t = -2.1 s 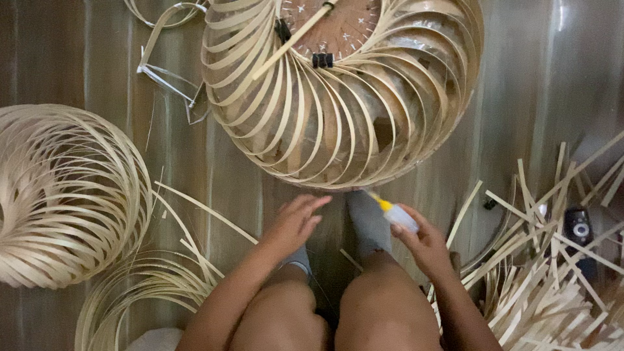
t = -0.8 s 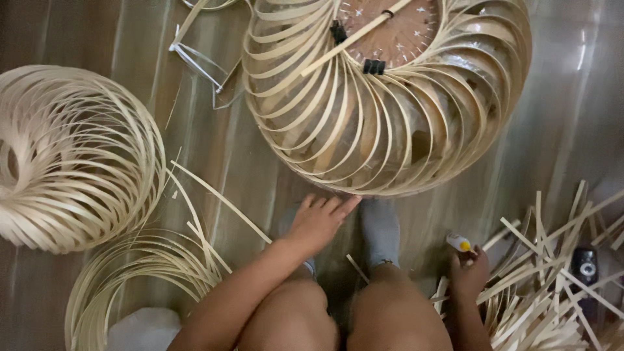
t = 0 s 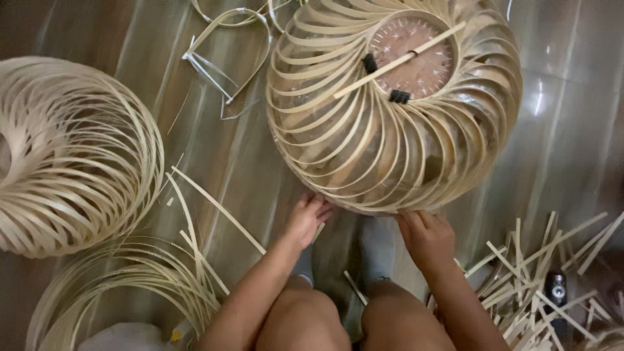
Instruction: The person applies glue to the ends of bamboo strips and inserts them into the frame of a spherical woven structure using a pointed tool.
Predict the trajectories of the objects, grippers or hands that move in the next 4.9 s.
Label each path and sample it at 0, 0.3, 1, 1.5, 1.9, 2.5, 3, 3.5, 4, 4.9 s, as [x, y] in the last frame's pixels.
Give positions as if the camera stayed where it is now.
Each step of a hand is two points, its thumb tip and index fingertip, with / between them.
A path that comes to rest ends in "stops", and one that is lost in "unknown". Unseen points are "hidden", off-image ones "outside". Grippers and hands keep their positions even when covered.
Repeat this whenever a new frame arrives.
small glue bottle with yellow nozzle: hidden hidden hidden hidden hidden hidden [403, 238] [353, 229] [333, 215] [332, 214]
woven bamboo sphere on mold with brown center disc: [394, 96] [386, 94] [387, 95] [375, 104] [337, 134] stops
left hand: [319, 196]/[322, 188] [320, 195]/[323, 190] [321, 195]/[327, 192] [324, 192]/[326, 190] [326, 200]/[323, 195] [319, 212]/[320, 207] [343, 217]/[350, 195] [360, 245]/[362, 212] [341, 223]/[342, 206] [341, 222]/[343, 205]
right hand: [399, 220]/[404, 210] [391, 212]/[395, 206] [392, 211]/[394, 208] [393, 211]/[397, 207] [435, 237]/[440, 230] [438, 253]/[447, 247] [392, 250]/[400, 226] [355, 246]/[351, 225] [393, 191]/[394, 192] [392, 192]/[393, 191]

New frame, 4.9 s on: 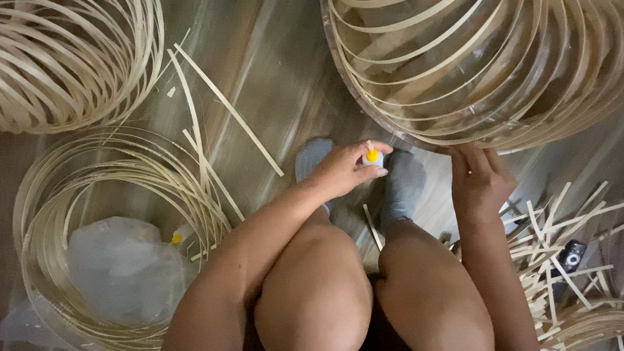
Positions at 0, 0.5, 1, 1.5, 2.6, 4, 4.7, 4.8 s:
small glue bottle with yellow nozzle: [372, 159] [411, 182] [432, 179] [432, 177] [386, 164] [372, 160] [387, 170] [387, 170]
left hand: [383, 172]/[389, 151] [403, 182]/[400, 155] [375, 155]/[377, 155] [374, 153]/[370, 138] [396, 179]/[393, 170] [385, 172]/[383, 147] [402, 183]/[386, 163] [406, 181]/[386, 152]
right hand: [456, 149]/[460, 148] [401, 198]/[408, 172] [420, 186]/[431, 174] [422, 185]/[430, 175] [387, 193]/[398, 148] [429, 151]/[425, 142] [383, 194]/[381, 175] [387, 189]/[382, 174]

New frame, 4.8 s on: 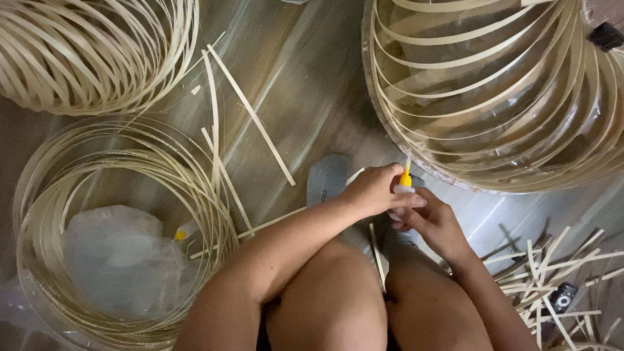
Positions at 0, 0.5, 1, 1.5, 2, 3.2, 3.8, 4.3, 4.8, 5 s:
small glue bottle with yellow nozzle: [404, 192] [408, 197] [485, 233] [566, 211] [457, 223] [465, 217] [466, 218] [464, 217] [462, 222] [459, 217]
woven bamboo sphere on mold with brown center disc: [507, 70] [507, 70] [557, 69] [582, 45] stops
left hand: [422, 205]/[403, 174] [376, 140]/[374, 141] [345, 89]/[350, 85] [417, 227]/[422, 220] [517, 195]/[532, 184] [515, 177]/[516, 164] [515, 165]/[511, 161] [517, 173]/[519, 169] [516, 188]/[550, 170] [493, 213]/[530, 201]
right hand: [402, 210]/[397, 195] [411, 210]/[406, 196] [471, 238]/[481, 225] [551, 212]/[562, 207] [455, 233]/[464, 219] [464, 224]/[478, 213] [465, 226]/[479, 214] [464, 224]/[478, 213] [460, 228]/[473, 217] [456, 224]/[472, 215]

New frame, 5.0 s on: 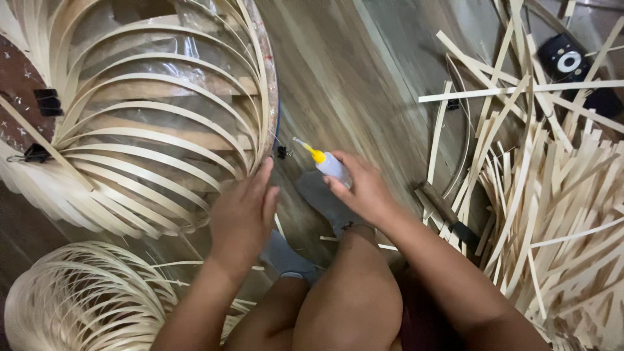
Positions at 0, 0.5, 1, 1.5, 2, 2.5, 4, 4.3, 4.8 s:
small glue bottle with yellow nozzle: [331, 166] [374, 144] [375, 148] [376, 154] stops
left hand: [277, 189]/[268, 158] [282, 188]/[260, 142] [268, 215]/[250, 176] [272, 210]/[258, 171] [274, 206]/[260, 167] [275, 210]/[262, 166] [277, 205]/[256, 160] [275, 207]/[252, 159] [275, 201]/[253, 154]
right hand: [328, 180]/[335, 152] [374, 155]/[375, 135] [331, 163]/[322, 152] [278, 139]/[264, 134] [269, 149]/[264, 138] [300, 135]/[295, 120] [271, 147]/[271, 141] [269, 146]/[269, 139] [405, 159]/[402, 130]

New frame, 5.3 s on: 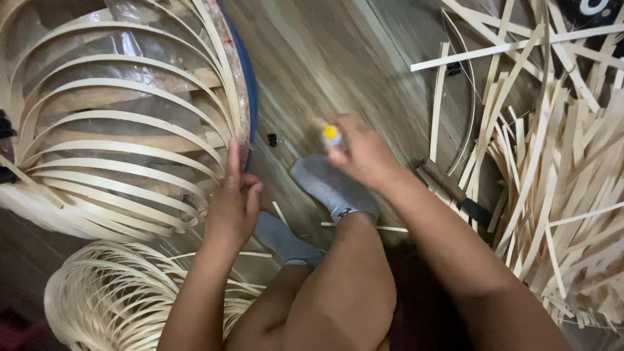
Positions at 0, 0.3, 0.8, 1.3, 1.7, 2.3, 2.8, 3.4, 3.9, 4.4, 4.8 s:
small glue bottle with yellow nozzle: [333, 137] [296, 141] [293, 143] [292, 144] [292, 149] [295, 165] [295, 163] [295, 176] [292, 171] [353, 131] [384, 106]
left hand: [256, 189]/[225, 142] [257, 189]/[228, 143] [256, 189]/[229, 142] [257, 186]/[228, 138] [255, 186]/[228, 140] [243, 181]/[239, 137] [242, 175]/[244, 133] [240, 155]/[251, 132] [242, 155]/[253, 130] [223, 164]/[247, 119] [224, 177]/[237, 120]
right hand: [328, 153]/[331, 123] [286, 158]/[293, 125] [282, 159]/[289, 131] [279, 159]/[287, 132] [283, 166]/[290, 137] [287, 180]/[290, 156] [290, 179]/[292, 155] [294, 192]/[295, 166] [291, 187]/[294, 161] [347, 146]/[348, 120] [380, 119]/[382, 94]

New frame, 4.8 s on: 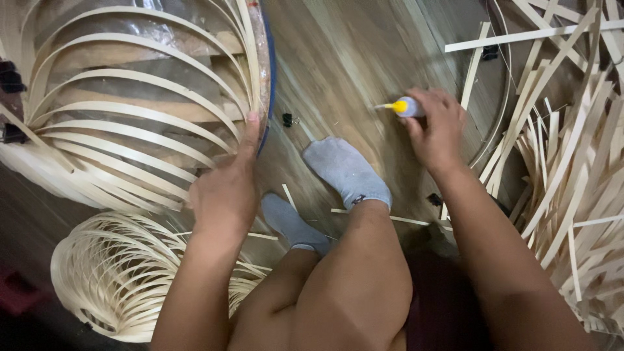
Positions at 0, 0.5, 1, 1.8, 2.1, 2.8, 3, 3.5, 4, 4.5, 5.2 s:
small glue bottle with yellow nozzle: [409, 107] [427, 115] stops
woven bamboo sphere on mold with brown center disc: [112, 88] [112, 88] [112, 88] [112, 88] [112, 88] [112, 88] [112, 88] [112, 88] [112, 88] [100, 63] [94, 41]
left hand: [238, 174]/[254, 115] [238, 171]/[243, 116] [253, 170]/[256, 116] [255, 171]/[263, 124] [259, 181]/[260, 131] [269, 177]/[259, 130] [283, 183]/[276, 136] [282, 170]/[267, 124] [275, 160]/[263, 121] [246, 213]/[251, 194] [229, 191]/[231, 179]
right hand: [402, 120]/[408, 94] [426, 128]/[438, 99] [273, 96]/[278, 91] [261, 90]/[267, 90] [258, 95]/[265, 95] [265, 101]/[276, 100] [269, 96]/[276, 91] [265, 94]/[272, 83] [273, 78]/[273, 69] [274, 98]/[279, 81] [265, 72]/[281, 34]

